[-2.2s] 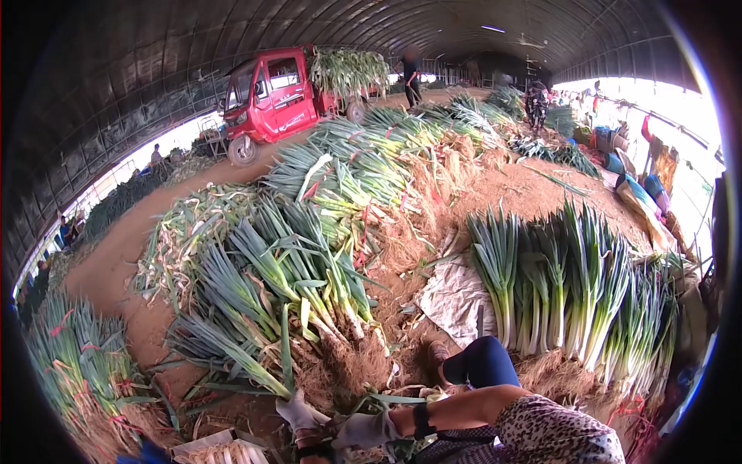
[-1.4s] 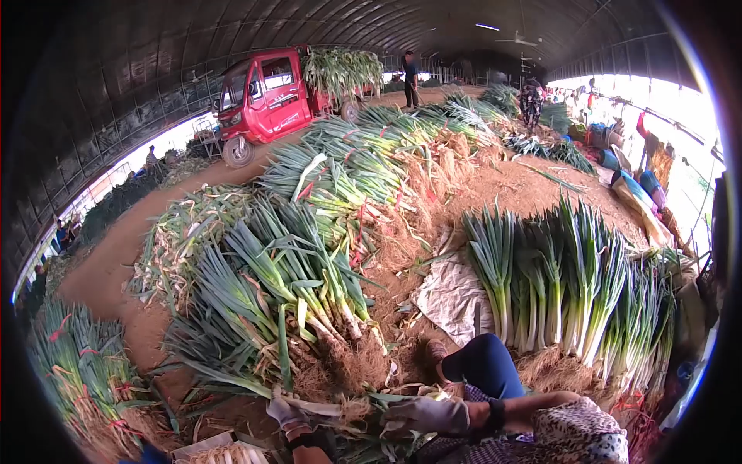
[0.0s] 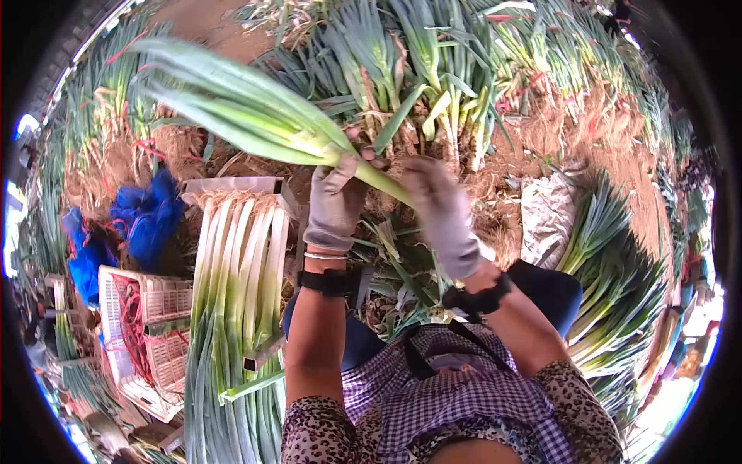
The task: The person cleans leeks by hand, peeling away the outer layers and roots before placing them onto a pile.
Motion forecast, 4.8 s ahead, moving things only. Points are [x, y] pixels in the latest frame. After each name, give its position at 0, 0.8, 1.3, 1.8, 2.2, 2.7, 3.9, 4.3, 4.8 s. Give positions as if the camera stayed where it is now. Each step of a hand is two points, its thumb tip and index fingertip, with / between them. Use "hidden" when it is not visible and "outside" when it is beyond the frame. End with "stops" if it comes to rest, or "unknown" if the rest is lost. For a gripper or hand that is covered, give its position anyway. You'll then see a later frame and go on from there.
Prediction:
long leek with green leaves: [330, 157] [313, 171] [317, 167] [315, 167] [317, 166] [321, 167] [318, 163] [316, 157] [370, 180]
left hand: [346, 152]/[353, 131] [313, 163]/[305, 149] [327, 159]/[317, 150] [324, 155]/[317, 156] [324, 153]/[324, 153] [328, 150]/[322, 152] [331, 149]/[325, 151] [327, 142]/[323, 143] [393, 179]/[390, 185]
right hand: [400, 185]/[398, 172] [458, 208]/[473, 177] [481, 188]/[486, 182] [450, 228]/[459, 214] [451, 224]/[459, 218] [452, 235]/[460, 220] [457, 216]/[461, 214] [474, 258]/[481, 224] [423, 258]/[427, 230]

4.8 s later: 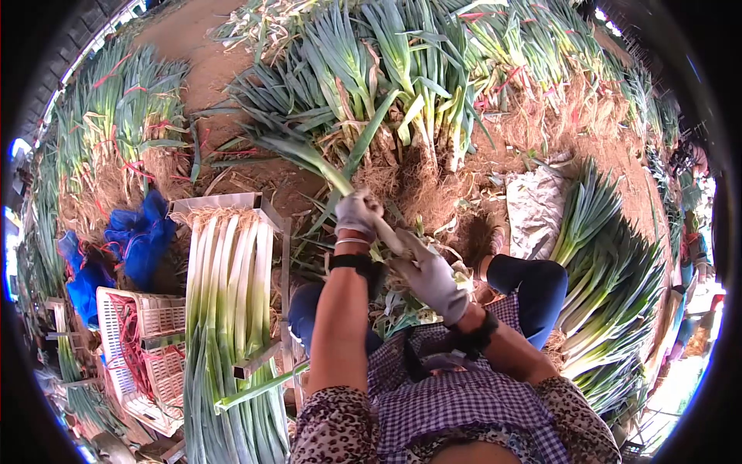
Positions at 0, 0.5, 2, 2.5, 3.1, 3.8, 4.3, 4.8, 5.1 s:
long leek with green leaves: [344, 188] [327, 183] [489, 221] hidden [216, 365] [227, 338] hidden hidden hidden
left hand: [367, 185]/[365, 191] [356, 180]/[358, 185] outside unknown
right hand: [397, 260]/[400, 232] [525, 265]/[515, 251] [504, 225]/[490, 209] unknown

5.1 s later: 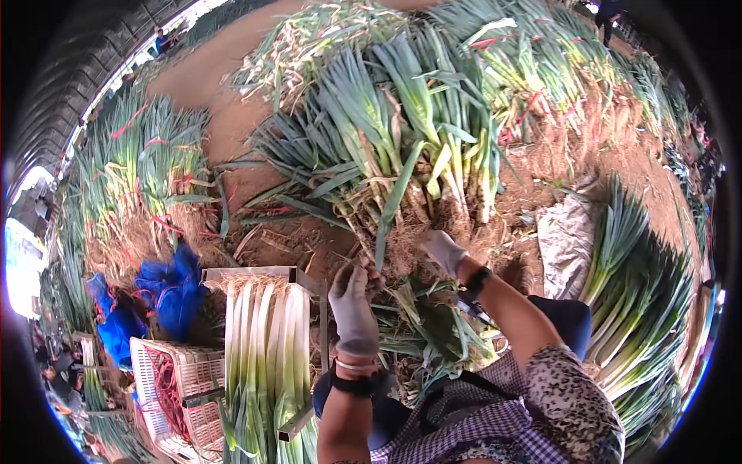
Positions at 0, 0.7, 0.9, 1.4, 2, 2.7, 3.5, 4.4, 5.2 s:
long leek with fanned leaves: [431, 137] [431, 137] [431, 137] [431, 137] [426, 151] [394, 233] [339, 287] [349, 291] [352, 278]
left hand: [359, 267]/[366, 263] [356, 274]/[362, 266] [361, 275]/[367, 268] [374, 269]/[379, 261] [396, 258]/[401, 253] [411, 243]/[414, 237] [359, 288]/[368, 286] [360, 313]/[369, 263] [349, 295]/[355, 259]
right hand: [414, 260]/[408, 252] [407, 217]/[415, 209] [423, 219]/[425, 206] [410, 243]/[404, 236] [437, 221]/[434, 216] [494, 339]/[500, 306] [411, 372]/[406, 366] [406, 328]/[394, 314] [404, 310]/[414, 273]

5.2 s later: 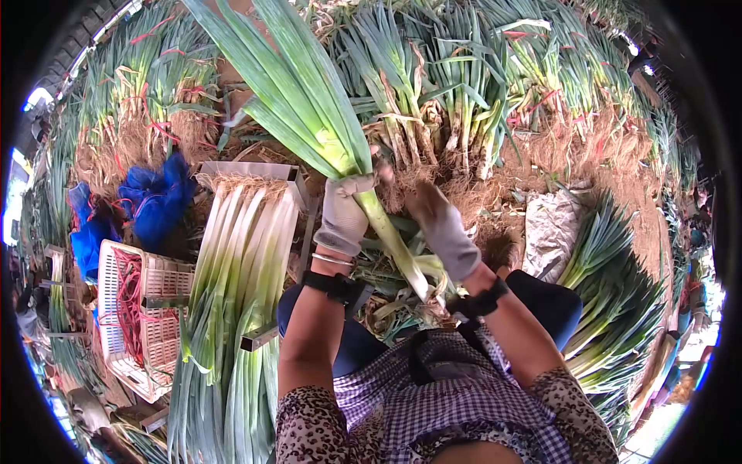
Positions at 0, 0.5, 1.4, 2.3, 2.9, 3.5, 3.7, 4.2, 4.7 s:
long leek with fanned leaves: [357, 180] [366, 178] [367, 165] [443, 151] [398, 132] [369, 152] [369, 151] [335, 156] [346, 155]
left hand: [363, 173]/[374, 145] [363, 156]/[378, 143] [396, 174]/[396, 179] [431, 190]/[429, 194] [403, 147]/[393, 150] [366, 152]/[364, 141] [352, 154]/[366, 142] [284, 156]/[326, 147] [295, 162]/[330, 140]
right hand: [407, 211]/[421, 182] [385, 211]/[395, 179] [445, 251]/[430, 253] [487, 282]/[483, 291] [465, 230]/[478, 200] [421, 180]/[424, 164] [370, 164]/[380, 142] [422, 192]/[435, 169] [501, 208]/[512, 193]

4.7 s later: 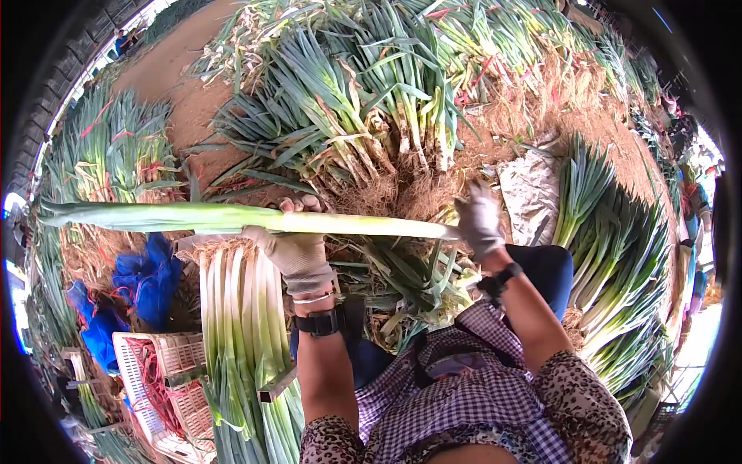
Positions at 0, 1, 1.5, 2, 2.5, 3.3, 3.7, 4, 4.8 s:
long leek with fanned leaves: [278, 220] [333, 191] [377, 210] [394, 227] [411, 228] [577, 224] [568, 229] [572, 220] [572, 220]
thick leek with bent leaves: hidden hidden hidden hidden hidden [453, 159] [453, 159] [453, 159] [442, 137]
left hand: [244, 234]/[269, 202] [347, 181]/[340, 177] [411, 203]/[410, 212] [415, 216]/[415, 225] [419, 221]/[423, 227] [525, 228]/[521, 223] [454, 278]/[445, 273] [436, 279]/[427, 274] [411, 242]/[407, 232]
right hand: [462, 200]/[469, 181] [529, 269]/[524, 261] [508, 268]/[500, 258] [488, 290]/[481, 270] [495, 270]/[487, 251] [555, 276]/[553, 274] [540, 286]/[538, 289] [577, 217]/[576, 217] [433, 155]/[437, 153]

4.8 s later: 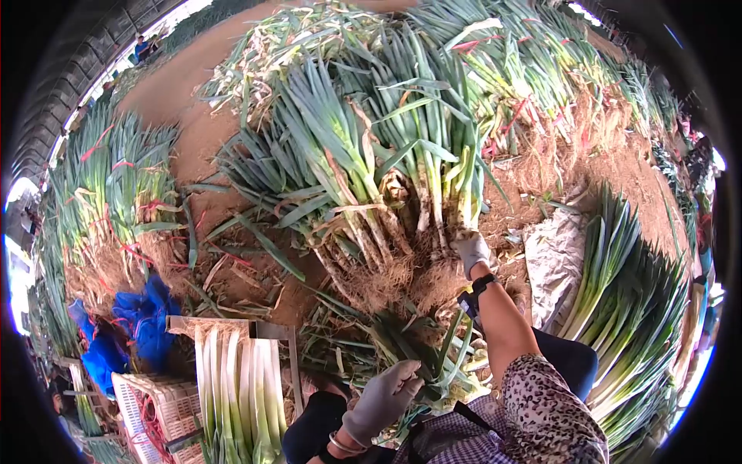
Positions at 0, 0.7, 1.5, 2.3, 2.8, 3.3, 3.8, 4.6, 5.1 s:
thick leek with bent leaves: [467, 203] [487, 228] [348, 319] [256, 340] [332, 323] [345, 302] [339, 302] [377, 298] [372, 294]
left hand: [420, 382]/[416, 365] [446, 368]/[439, 353] [319, 345]/[330, 312] [255, 365]/[256, 340] [310, 386]/[339, 346] [343, 353]/[348, 342] [330, 354]/[332, 341] [399, 326]/[396, 328] [393, 322]/[392, 323]
right hand: [457, 238]/[461, 233] [510, 284]/[498, 284] [439, 410]/[437, 387] [460, 360]/[461, 349] [406, 430]/[395, 407] [397, 375]/[389, 376] [425, 426]/[420, 388] [449, 423]/[447, 413] [462, 413]/[460, 385]

